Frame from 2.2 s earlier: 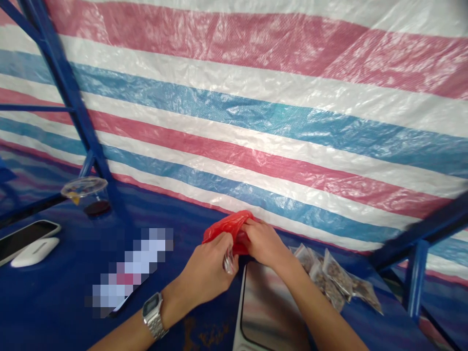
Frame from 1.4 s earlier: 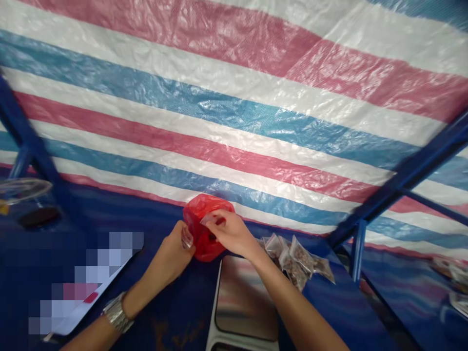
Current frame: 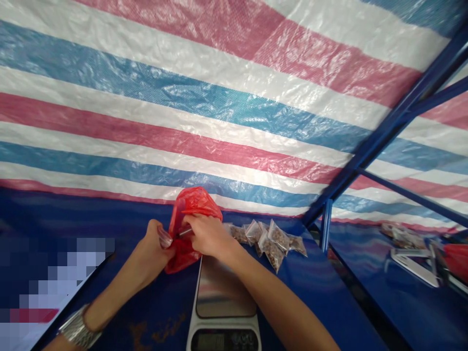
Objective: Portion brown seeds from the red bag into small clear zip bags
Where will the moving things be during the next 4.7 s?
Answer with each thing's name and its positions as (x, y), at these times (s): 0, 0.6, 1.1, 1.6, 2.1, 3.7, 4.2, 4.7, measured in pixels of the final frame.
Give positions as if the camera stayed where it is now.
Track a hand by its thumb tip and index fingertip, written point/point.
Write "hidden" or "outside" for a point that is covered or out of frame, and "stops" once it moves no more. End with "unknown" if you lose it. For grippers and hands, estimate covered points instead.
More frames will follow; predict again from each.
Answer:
red plastic bag: (193, 222) (193, 223) (195, 220) (193, 222) (194, 225) (183, 237) (183, 237) (176, 228)
small clear zip bag of seeds: (165, 239) (161, 235) (163, 236) (156, 233) (158, 235) (164, 242) (161, 241) (137, 233)
left hand: (174, 245)/(165, 233) (173, 233)/(158, 228) (164, 244)/(160, 230) (175, 234)/(158, 227) (172, 241)/(159, 227) (170, 258)/(166, 237) (171, 250)/(167, 231) (158, 209)/(145, 210)
right hand: (195, 236)/(183, 227) (193, 235)/(186, 229) (192, 234)/(188, 227) (188, 236)/(183, 231) (199, 234)/(189, 228) (203, 241)/(186, 229) (198, 243)/(184, 232) (195, 240)/(189, 235)

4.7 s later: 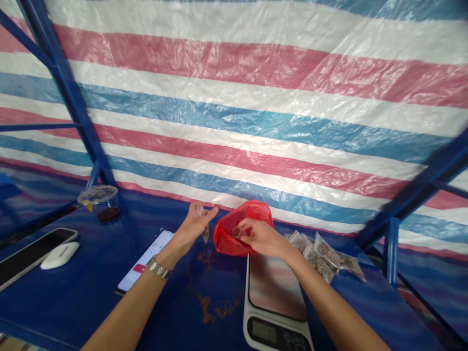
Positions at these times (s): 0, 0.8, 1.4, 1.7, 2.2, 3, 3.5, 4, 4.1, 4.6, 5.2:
small clear plastic cup: (237, 232) (239, 227) (234, 233) (236, 229) (244, 216) (263, 215) (320, 270) (313, 277) stops
small clear zip bag of seeds: (204, 222) (224, 228) (229, 235) (232, 233) (229, 229) (227, 217) (255, 257) (266, 270) (267, 271) (267, 257) (265, 256)
left hand: (219, 205)/(207, 206) (236, 226)/(231, 228) (237, 236)/(236, 233) (244, 238)/(245, 230) (238, 223)/(237, 215) (234, 220)/(232, 213) (261, 258)/(260, 250) (265, 256)/(270, 243) (266, 255)/(269, 243) (263, 247)/(260, 246) (258, 242)/(256, 250)
right hand: (243, 237)/(238, 232) (243, 232)/(237, 227) (239, 235)/(227, 227) (254, 238)/(231, 224) (246, 225)/(245, 212) (263, 223)/(261, 213) (325, 281)/(314, 265) unknown

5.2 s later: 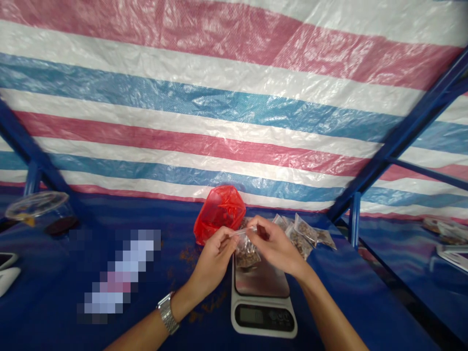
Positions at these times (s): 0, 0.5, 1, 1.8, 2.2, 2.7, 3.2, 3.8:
red plastic bag: (220, 213) (220, 213) (220, 213) (220, 213) (216, 219) (209, 219) stops
small clear zip bag of seeds: (246, 250) (244, 254) (244, 250) (261, 260) (259, 263) (258, 262) (258, 262) (251, 260)
left hand: (240, 236)/(238, 244) (238, 236)/(235, 239) (239, 236)/(232, 240) (202, 236)/(215, 231) (205, 237)/(218, 219) (215, 247)/(232, 239) (221, 248)/(236, 247) (232, 246)/(241, 237)
right hand: (245, 231)/(248, 238) (243, 232)/(246, 237) (240, 230)/(239, 232) (255, 235)/(254, 238) (258, 232)/(253, 235) (281, 210)/(275, 209) (266, 226)/(261, 230) (255, 232)/(256, 240)

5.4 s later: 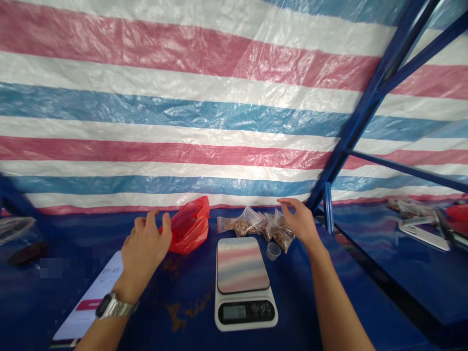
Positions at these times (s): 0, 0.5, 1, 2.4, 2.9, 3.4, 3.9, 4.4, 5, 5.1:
red plastic bag: (188, 226) (191, 236) (173, 275) (173, 269) stops
small clear zip bag: hidden hidden hidden (217, 225) (205, 214) (185, 210) (179, 205) (165, 240) (166, 236) (169, 242)
right hand: (283, 204)/(278, 201) (203, 217)/(195, 217) (197, 287)/(176, 259) (220, 205)/(221, 195) (200, 212)/(207, 201) (193, 215)/(197, 203) (197, 202)/(201, 193) (180, 229)/(182, 229) (188, 232)/(179, 233) (189, 229)/(183, 234)

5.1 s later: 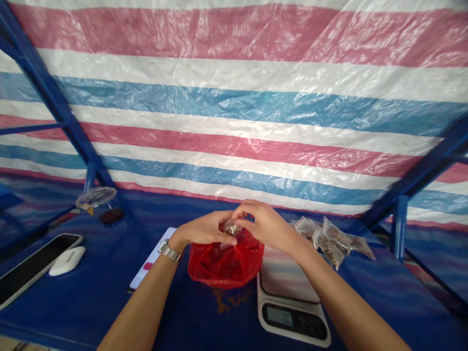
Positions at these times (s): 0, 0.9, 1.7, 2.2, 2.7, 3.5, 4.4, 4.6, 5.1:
red plastic bag: (225, 257) (225, 257) (225, 257) (224, 242) (221, 232) stops
small clear zip bag: (230, 231) (231, 230) (257, 208) (312, 211) (337, 247) (385, 317) stops
small clear zip bag: hidden hidden hidden hidden hidden hidden (276, 237) (273, 233) (240, 209)
left hand: (240, 244)/(246, 228) (239, 246)/(240, 235) (224, 229)/(224, 207) (217, 230)/(222, 225) (223, 198)/(227, 198) (264, 230)/(262, 235) (277, 231)/(275, 237) (269, 227)/(268, 235) (235, 192)/(245, 216)
right hand: (237, 220)/(232, 224) (238, 218)/(228, 223) (270, 198)/(262, 189) (311, 199)/(300, 203) unknown

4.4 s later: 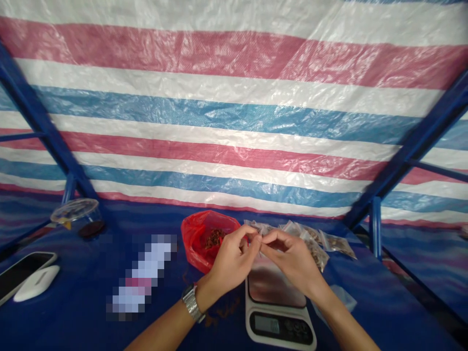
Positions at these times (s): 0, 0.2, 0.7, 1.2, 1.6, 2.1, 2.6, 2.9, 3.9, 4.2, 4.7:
red plastic bag: (209, 241) (209, 241) (209, 241) (210, 248) (214, 251) stops
small clear zip bag: (260, 244) (257, 239) (225, 217) (210, 222) (217, 221) (223, 229) (224, 229) (226, 228) (339, 273) (339, 283) (339, 283)
left hand: (261, 238)/(260, 244) (255, 233)/(253, 242) (221, 200)/(231, 223) (227, 212)/(221, 215) (232, 215)/(225, 216) (240, 240)/(234, 225) (240, 241)/(233, 231) (240, 238)/(235, 228) (230, 218)/(238, 218) (229, 219)/(237, 219) (239, 231)/(245, 233)
right hand: (258, 243)/(259, 248) (259, 239)/(262, 246) (234, 220)/(238, 225) (220, 261)/(219, 251) (232, 248)/(238, 256) (228, 228)/(225, 230) (232, 223)/(231, 226) (233, 221)/(229, 225) (358, 279)/(350, 272) (351, 264)/(342, 253) (306, 233)/(302, 234)

